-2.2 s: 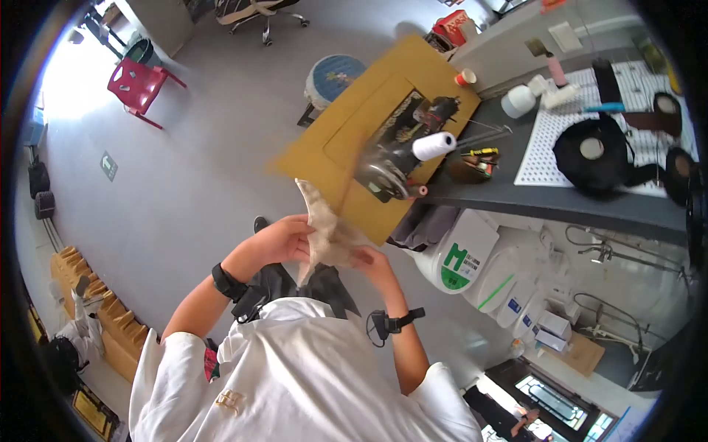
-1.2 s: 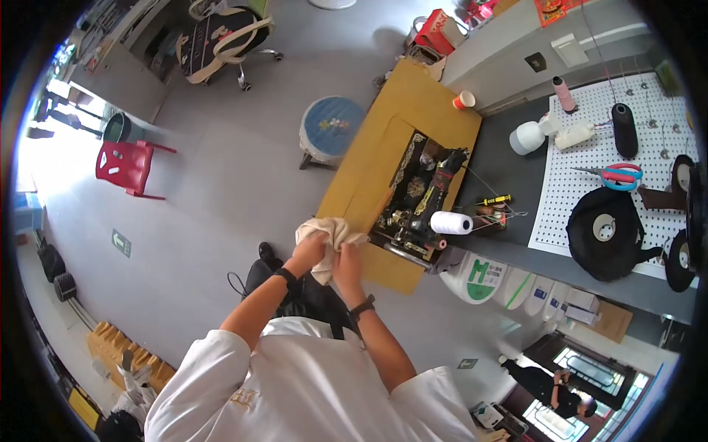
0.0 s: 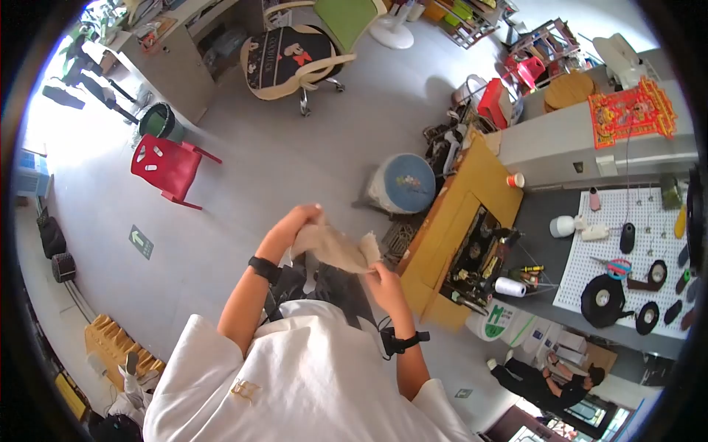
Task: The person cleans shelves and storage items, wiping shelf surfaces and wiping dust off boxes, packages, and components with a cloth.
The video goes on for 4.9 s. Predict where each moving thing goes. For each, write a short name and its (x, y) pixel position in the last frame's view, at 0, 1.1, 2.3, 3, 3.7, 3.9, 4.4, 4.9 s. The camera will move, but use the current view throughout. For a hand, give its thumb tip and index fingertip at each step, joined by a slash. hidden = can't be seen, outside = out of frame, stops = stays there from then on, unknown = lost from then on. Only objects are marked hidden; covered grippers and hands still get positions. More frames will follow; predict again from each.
beige cloth: (335, 246) (449, 34) outside outside outside outside outside outside
left hand: (322, 209)/(326, 216) (440, 15)/(443, 19) outside outside outside outside outside outside
right hand: (369, 273)/(372, 266) (460, 59)/(462, 52) outside outside outside outside outside outside

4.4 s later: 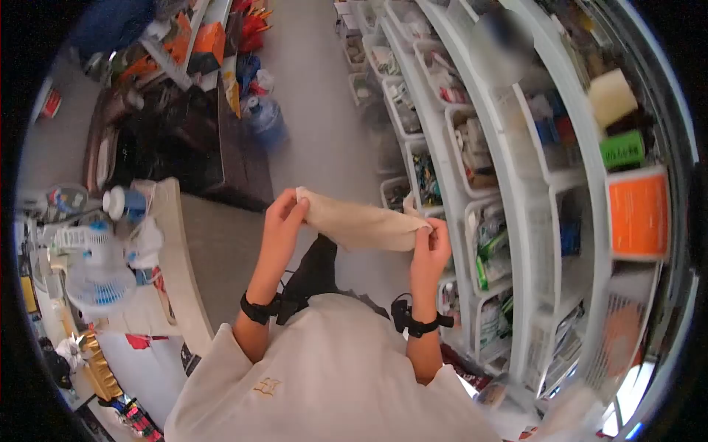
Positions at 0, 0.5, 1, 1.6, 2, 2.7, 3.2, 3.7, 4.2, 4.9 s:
beige cloth: (361, 224) (341, 47) outside outside outside outside outside outside stops
left hand: (305, 199)/(312, 201) (312, 23)/(314, 26) outside outside outside outside outside outside outside outside
right hand: (420, 228)/(422, 222) (402, 62)/(402, 61) outside outside outside outside outside outside stops

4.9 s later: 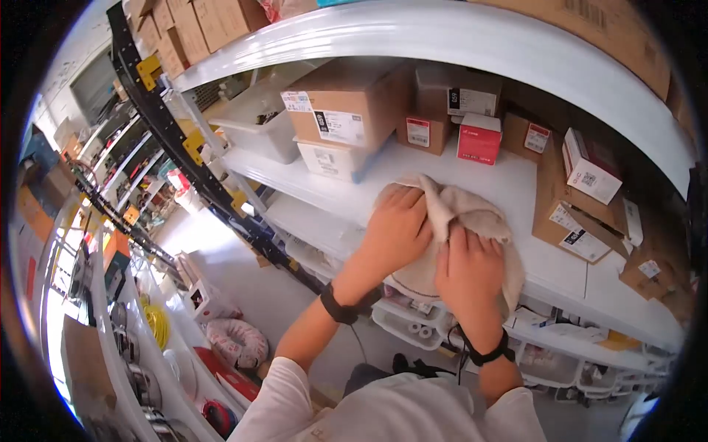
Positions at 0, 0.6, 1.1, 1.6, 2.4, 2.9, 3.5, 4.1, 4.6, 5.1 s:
beige cloth: (454, 232) (443, 234) (447, 224) (441, 235) (449, 227) (422, 228) (366, 221) (286, 185) (211, 183) (216, 193)
left hand: (431, 221)/(428, 207) (419, 206)/(419, 190) (415, 218)/(417, 194) (423, 220)/(420, 191) (417, 221)/(410, 190) (395, 223)/(391, 195) (329, 219)/(326, 193) (271, 198)/(258, 175) (210, 196)/(197, 180) (208, 216)/(205, 200)
right hand: (450, 248)/(455, 230) (452, 249)/(470, 228) (434, 222)/(452, 205) (443, 225)/(460, 199) (431, 219)/(449, 193) (419, 211)/(427, 187) (374, 240)/(377, 208) (303, 216)/(295, 199) (217, 197)/(219, 181) (222, 199)/(226, 195)

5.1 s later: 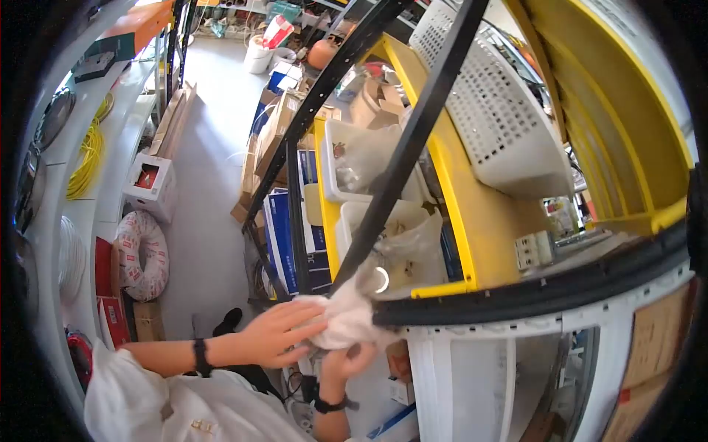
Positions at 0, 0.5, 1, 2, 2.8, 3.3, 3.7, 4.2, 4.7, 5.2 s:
beige cloth: (345, 315) (277, 323) (204, 125) (279, 24) (279, 17) (289, 24) (296, 32) (314, 40) (334, 90) (319, 106)
left hand: (305, 347)/(323, 320) (233, 340)/(232, 338) (193, 255)/(188, 258) (260, 28)/(262, 33) (269, 24)/(275, 23) (284, 27)/(295, 25) (294, 27)/(306, 24) (318, 29)/(337, 24) (315, 64)/(336, 80) (276, 91)/(309, 86)
right hand: (343, 335)/(352, 331) (275, 291)/(285, 291) (198, 125)/(206, 125) (282, 21)/(286, 22) (272, 12)/(278, 10) (285, 22)/(294, 20) (286, 39)/(297, 38) (287, 47)/(301, 46) (321, 72)/(329, 80) (302, 92)/(311, 92)

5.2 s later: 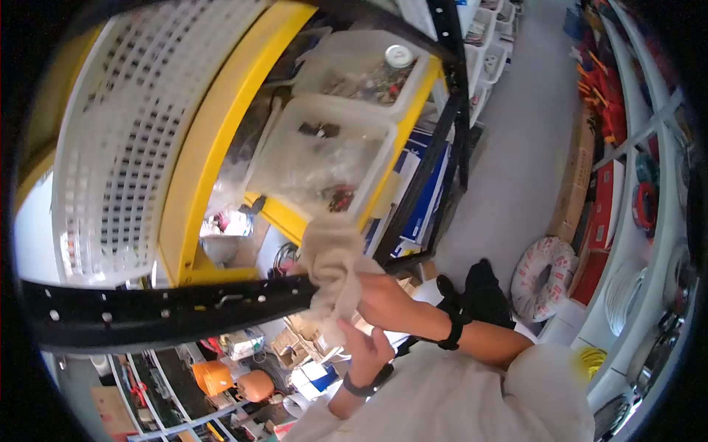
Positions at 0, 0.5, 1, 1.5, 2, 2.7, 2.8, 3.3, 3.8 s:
beige cloth: (334, 271) (435, 149) (452, 6) outside outside outside stops
left hand: (378, 330)/(328, 314) (500, 213)/(424, 180) (503, 21)/(455, 4) (519, 7)/outside outside outside outside stops
right hand: (350, 303)/(338, 294) (446, 182)/(428, 145) (454, 19)/(443, 12) outside outside outside outside outside outside

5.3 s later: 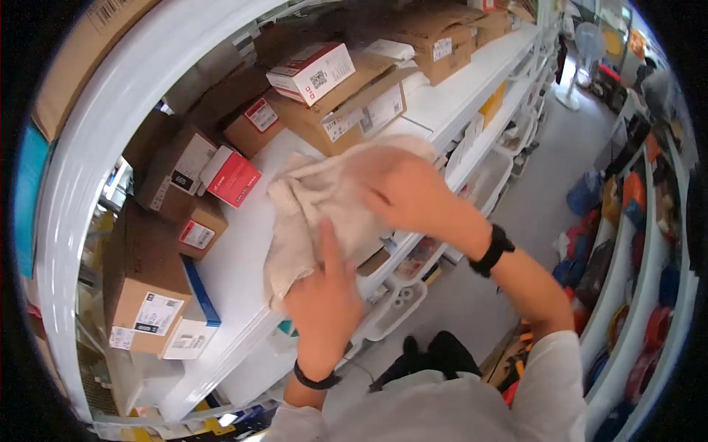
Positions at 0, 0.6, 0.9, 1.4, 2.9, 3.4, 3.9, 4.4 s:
beige cloth: (326, 210) (390, 155) (417, 170) (558, 136) (498, 265) (470, 280) (504, 307) (512, 280)
small white and red box with QR code: (311, 73) (311, 73) (314, 74) (463, 164) (429, 272) (406, 246) (426, 262) (450, 282)
left hand: (346, 267)/(325, 222) (447, 194)/(433, 175) (323, 58)/(277, 39) (491, 138)/(439, 107) (431, 253)/(441, 220) (405, 250)/(421, 220) (433, 259)/(441, 214) (464, 276)/(404, 217)
right hand: (367, 195)/(358, 175) (420, 163)/(401, 144) (451, 142)/(436, 131) (555, 139)/(538, 115) (489, 244)/(491, 224) (464, 282)/(465, 254) (482, 252)/(487, 238) (470, 254)/(465, 226)

